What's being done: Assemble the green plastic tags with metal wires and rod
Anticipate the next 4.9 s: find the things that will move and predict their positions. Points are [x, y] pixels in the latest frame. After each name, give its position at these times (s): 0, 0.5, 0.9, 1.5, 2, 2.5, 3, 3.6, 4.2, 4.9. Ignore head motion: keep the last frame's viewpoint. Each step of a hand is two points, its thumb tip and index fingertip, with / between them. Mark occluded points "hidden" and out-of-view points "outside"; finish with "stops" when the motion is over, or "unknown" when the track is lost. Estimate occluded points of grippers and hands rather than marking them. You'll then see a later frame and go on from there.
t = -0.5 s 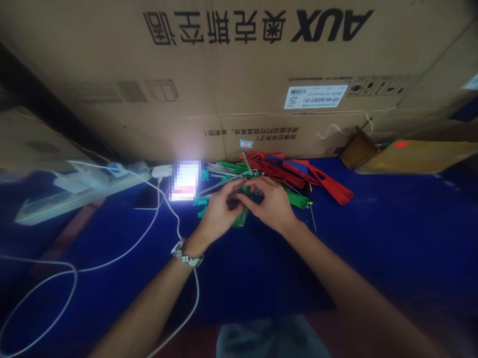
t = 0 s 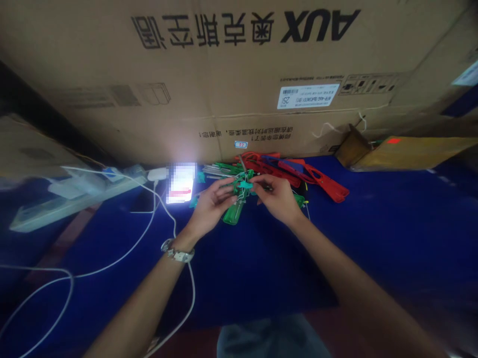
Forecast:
green plastic tag with wires: [237, 204] [235, 203] [238, 207] [241, 192] [239, 194] [237, 193] [233, 192] [224, 184] [218, 183] [215, 187]
small teal plastic piece: [246, 185] [243, 230] stops
silver metal rod: [243, 166] [242, 165] [249, 166] [250, 166] [251, 166] [253, 167] [250, 168] [240, 168] [239, 172] hidden
small clear and silver cylinder: hidden hidden hidden hidden [241, 210] [241, 210] [239, 212] [232, 207] [228, 194] [218, 204]
left hand: [239, 200]/[236, 181] [238, 198]/[236, 181] [241, 201]/[241, 182] [241, 200]/[243, 182] [242, 203]/[247, 183] [242, 196]/[242, 184] [234, 192]/[237, 183] [222, 186]/[224, 177] [217, 182]/[219, 172] [211, 187]/[219, 177]
right hand: [252, 185]/[246, 184] [253, 200]/[250, 197] [242, 193]/[242, 192] [247, 188]/[249, 191] [248, 180]/[254, 183] [247, 177]/[253, 183] [245, 184]/[246, 183] [255, 180]/[250, 179] [248, 180]/[236, 165] [240, 179]/[231, 178]

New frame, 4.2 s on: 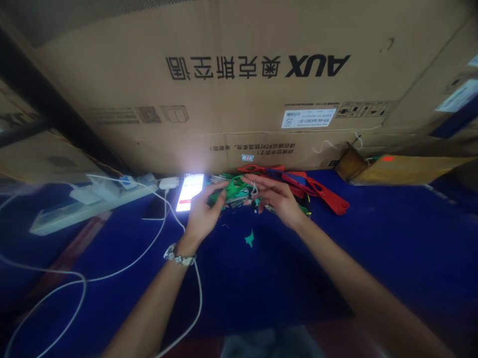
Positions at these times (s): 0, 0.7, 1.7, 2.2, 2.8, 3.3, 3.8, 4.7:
small clear and silver cylinder: [239, 203] [230, 211] stops
left hand: [227, 192]/[228, 183] [221, 196]/[229, 187] [229, 196]/[231, 188] [229, 200]/[232, 190] [228, 201]/[231, 193] [231, 200]/[233, 194] [233, 204]/[234, 200] [234, 202]/[234, 199]
right hand: [257, 191]/[246, 177] [248, 190]/[240, 188] [241, 190]/[237, 192] [239, 195]/[239, 200] [244, 194]/[244, 201] [241, 194]/[242, 201] [241, 197]/[243, 204] [244, 198]/[242, 195]

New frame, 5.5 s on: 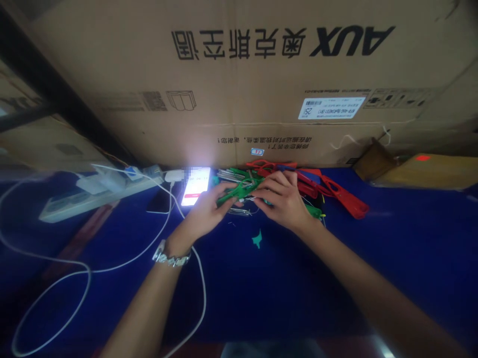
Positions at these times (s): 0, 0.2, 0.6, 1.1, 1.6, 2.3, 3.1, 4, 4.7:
green plastic tag with wires: [237, 192] [236, 192] [235, 200] [236, 200] [237, 202] [236, 206] [237, 204] [237, 204] [239, 197]
left hand: [237, 198]/[243, 188] [230, 203]/[240, 190] [235, 195]/[236, 192] [245, 203]/[243, 204] [234, 197]/[238, 184] [230, 202]/[239, 200] [231, 199]/[240, 195] [243, 207]/[245, 201] [244, 200]/[242, 196]
right hand: [253, 196]/[251, 198] [252, 196]/[251, 198] [254, 193]/[254, 199] [251, 200]/[249, 202] [249, 201]/[248, 201] [252, 201]/[249, 206] [250, 203]/[250, 204] [251, 203]/[253, 209] [256, 200]/[253, 192]

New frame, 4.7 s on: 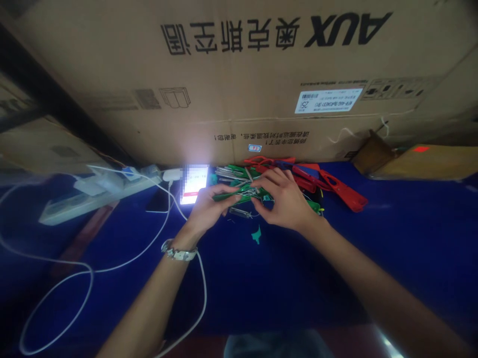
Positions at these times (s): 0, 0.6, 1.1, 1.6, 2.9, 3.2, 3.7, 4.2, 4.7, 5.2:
small teal plastic piece: [256, 235] [256, 235] [256, 235] [262, 205] [253, 187] [251, 189] [249, 187] stops
left hand: [242, 197]/[240, 192] [242, 196]/[241, 191] [238, 194]/[236, 187] [228, 188]/[231, 180] [234, 191]/[234, 184] [237, 193]/[237, 186] [238, 192]/[238, 185] [238, 193]/[239, 186] [235, 190]/[235, 184] [235, 190]/[235, 182]
right hand: [254, 197]/[251, 189] [250, 193]/[249, 196] [270, 215]/[255, 205] [262, 211]/[266, 211] [261, 195]/[259, 199] [261, 191]/[256, 193] [260, 189]/[260, 194] [264, 192]/[263, 197] [263, 192]/[262, 195] [261, 188]/[259, 192]

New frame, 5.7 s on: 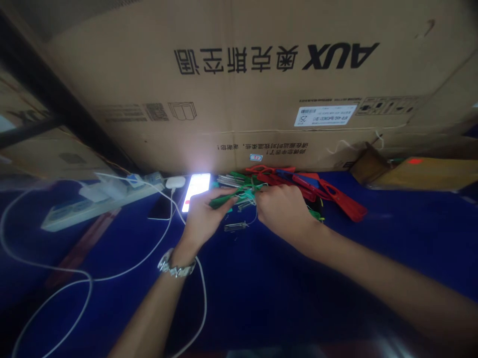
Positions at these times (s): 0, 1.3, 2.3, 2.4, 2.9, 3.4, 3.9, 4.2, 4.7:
green plastic tag with wires: [233, 198] [227, 196] [230, 195] [230, 195] [242, 212] [246, 221] [252, 209] [253, 213] [251, 220]
small teal plastic piece: [248, 196] [239, 195] [240, 194] [240, 194] [248, 206] [249, 211] [249, 201] [249, 203] [244, 206]
left hand: [237, 197]/[238, 189] [232, 197]/[232, 189] [237, 199]/[233, 191] [237, 198]/[233, 190] [244, 201]/[246, 205] [250, 211]/[251, 212] [251, 201]/[250, 198] [251, 202]/[251, 200] [249, 196]/[244, 202]
right hand: [265, 202]/[264, 204] [252, 195]/[250, 202] [249, 194]/[247, 184] [248, 193]/[250, 178] [253, 202]/[255, 201] [250, 201]/[242, 190] [254, 201]/[261, 189] [251, 197]/[258, 179] [245, 204]/[252, 183]

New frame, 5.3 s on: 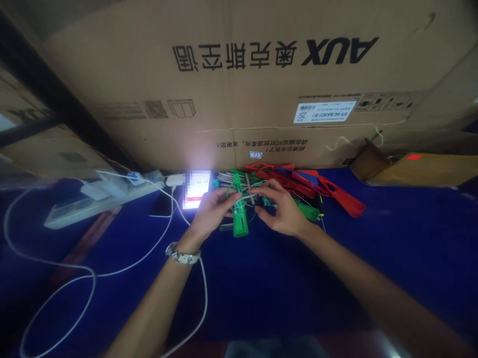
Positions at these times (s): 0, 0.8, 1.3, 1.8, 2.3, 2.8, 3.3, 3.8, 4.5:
green plastic tag with wires: [240, 211] [233, 206] [231, 206] [231, 206] [234, 202] [233, 205] [238, 214] stops
silver metal rod: [248, 183] [246, 186] [245, 188] [260, 164] [260, 160] [249, 172] [236, 173] [236, 170] [244, 164]
left hand: [244, 195]/[242, 196] [234, 185]/[231, 188] [234, 187]/[230, 190] [234, 186]/[230, 188] [233, 184]/[230, 185] [235, 186]/[233, 187] [245, 198]/[243, 194] [247, 205]/[247, 192] [248, 207]/[243, 200]
right hand: [254, 209]/[247, 195] [250, 197]/[249, 199] [249, 182]/[251, 197] [250, 176]/[253, 179] [247, 175]/[252, 180] [244, 190]/[249, 196] [245, 182]/[254, 191] [245, 181]/[254, 190] [240, 176]/[246, 174]

